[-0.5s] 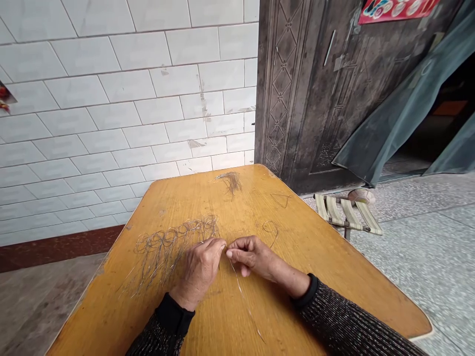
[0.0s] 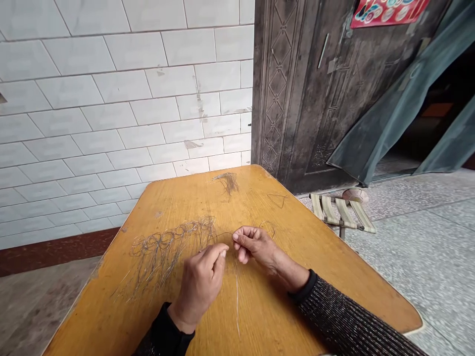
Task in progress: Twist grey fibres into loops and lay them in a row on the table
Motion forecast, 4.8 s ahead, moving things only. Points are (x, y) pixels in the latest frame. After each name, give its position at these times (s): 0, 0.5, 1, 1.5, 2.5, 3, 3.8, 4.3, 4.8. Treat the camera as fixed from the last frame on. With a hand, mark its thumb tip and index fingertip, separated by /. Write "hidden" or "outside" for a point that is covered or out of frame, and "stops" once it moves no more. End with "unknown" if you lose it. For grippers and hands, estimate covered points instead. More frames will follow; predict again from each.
grey fibre strand: (237, 272) (229, 275) (235, 254) (237, 257) (247, 247) (255, 239) (259, 236) (257, 239) (258, 260)
left hand: (222, 252)/(229, 249) (234, 251)/(237, 261) (235, 256)/(239, 267) (240, 260)/(243, 265) (244, 270)/(246, 275) (248, 278)/(247, 289) (245, 270)/(247, 275) (251, 284)/(246, 285) (213, 238)/(226, 244)
right hand: (232, 234)/(237, 246) (234, 238)/(238, 249) (236, 238)/(238, 247) (242, 229)/(245, 237) (252, 220)/(253, 226) (258, 216)/(259, 222) (266, 209)/(268, 214) (262, 213)/(263, 218) (255, 223)/(261, 230)

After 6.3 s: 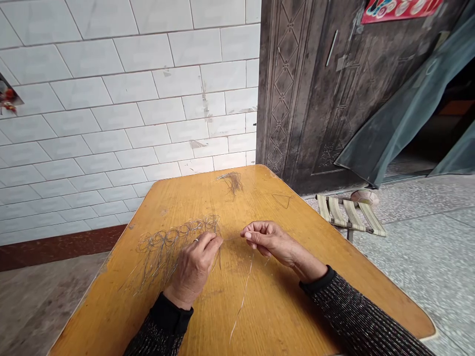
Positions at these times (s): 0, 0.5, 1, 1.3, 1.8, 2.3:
grey fibre strand: (251, 262) (240, 240) (260, 266) (261, 270) stops
left hand: (212, 247)/(224, 243) (210, 242)/(213, 248) (226, 248)/(233, 256) (227, 259)/(234, 262) (223, 261)/(226, 267) (220, 257)/(220, 265)
right hand: (245, 235)/(245, 239) (247, 236)/(249, 238) (242, 243)/(247, 247) (242, 245)/(246, 252) (243, 249)/(245, 255) (245, 245)/(247, 253)

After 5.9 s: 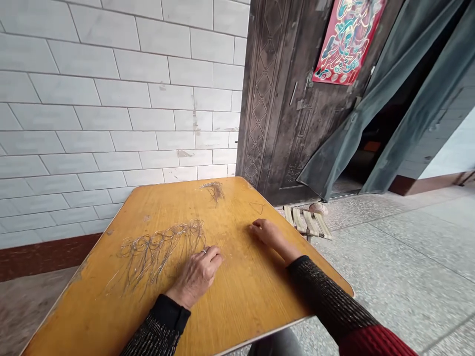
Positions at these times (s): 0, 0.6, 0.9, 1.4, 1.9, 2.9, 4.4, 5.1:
grey fibre strand: hidden hidden hidden hidden (250, 265) (231, 229) (225, 247) (227, 249)
left hand: (214, 262)/(222, 265) (193, 310)/(203, 308) (191, 307)/(201, 308) (189, 308)/(198, 307) (188, 308)/(197, 308) (213, 239)/(217, 240) (215, 254)/(218, 257) (212, 257)/(214, 264)

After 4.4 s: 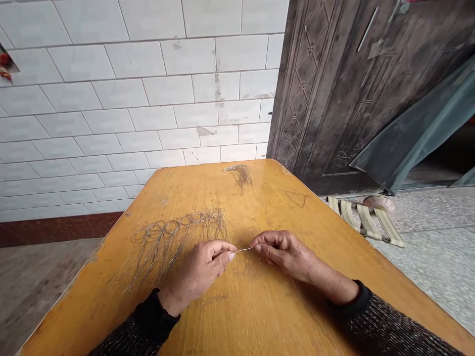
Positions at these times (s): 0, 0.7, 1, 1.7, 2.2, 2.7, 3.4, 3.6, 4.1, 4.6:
grey fibre strand: (249, 248) (251, 252) (262, 237) (258, 266) (255, 288) (252, 296) (242, 295) (240, 269) (237, 270) (237, 275)
left hand: (235, 255)/(238, 258) (231, 257)/(233, 267) (209, 238)/(209, 247) (223, 251)/(225, 257) (225, 254)/(232, 255) (226, 257)/(233, 265) (230, 253)/(236, 265) (234, 257)/(237, 272) (225, 252)/(233, 262) (224, 247)/(230, 264)
right hand: (254, 246)/(253, 254) (255, 248)/(256, 259) (262, 236)/(262, 244) (244, 260)/(243, 253) (240, 267)/(238, 266) (244, 273)/(244, 279) (241, 265)/(235, 274) (240, 273)/(236, 283) (235, 274)/(236, 287) (228, 282)/(232, 292)

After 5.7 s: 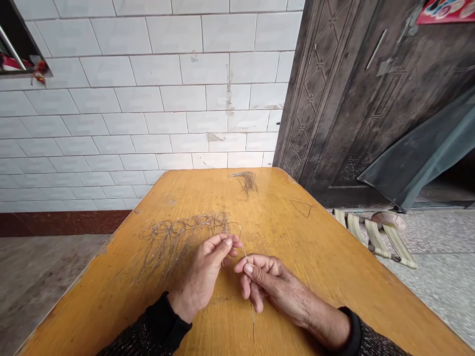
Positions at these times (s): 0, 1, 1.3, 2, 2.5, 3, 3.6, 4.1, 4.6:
grey fibre strand: (245, 253) (250, 276) (249, 281) (253, 284) (252, 286) (258, 273) (260, 270) (267, 269) (270, 262)
left hand: (231, 241)/(236, 242) (255, 266)/(258, 270) (255, 267)/(257, 272) (260, 271)/(262, 280) (261, 277)/(260, 281) (263, 274)/(262, 281) (265, 283)/(264, 288) (268, 293)/(266, 296) (270, 303)/(261, 302)
right hand: (244, 264)/(235, 275) (250, 259)/(243, 251) (255, 250)/(251, 255) (253, 254)/(248, 255) (253, 257)/(248, 266) (259, 250)/(255, 252) (264, 244)/(259, 245) (270, 238)/(265, 239) (273, 236)/(268, 236)

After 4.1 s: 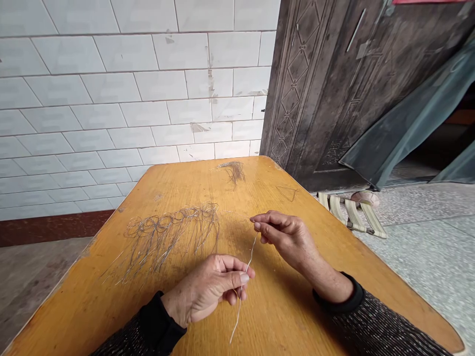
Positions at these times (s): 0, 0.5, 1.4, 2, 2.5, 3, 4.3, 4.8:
grey fibre strand: (252, 254) (254, 248) (257, 250) (256, 255) (262, 259) (231, 241) (236, 171) hidden
left hand: (253, 277)/(252, 279) (254, 286)/(247, 286) (249, 272)/(251, 276) (220, 240)/(220, 236) (213, 234)/(211, 243) (193, 217)/(193, 222) unknown
right hand: (255, 225)/(250, 226) (257, 223)/(253, 223) (253, 220)/(251, 226) (247, 228)/(253, 243) (246, 229)/(254, 245) (228, 272)/(227, 274) (236, 164)/(235, 167) (231, 193)/(228, 192)

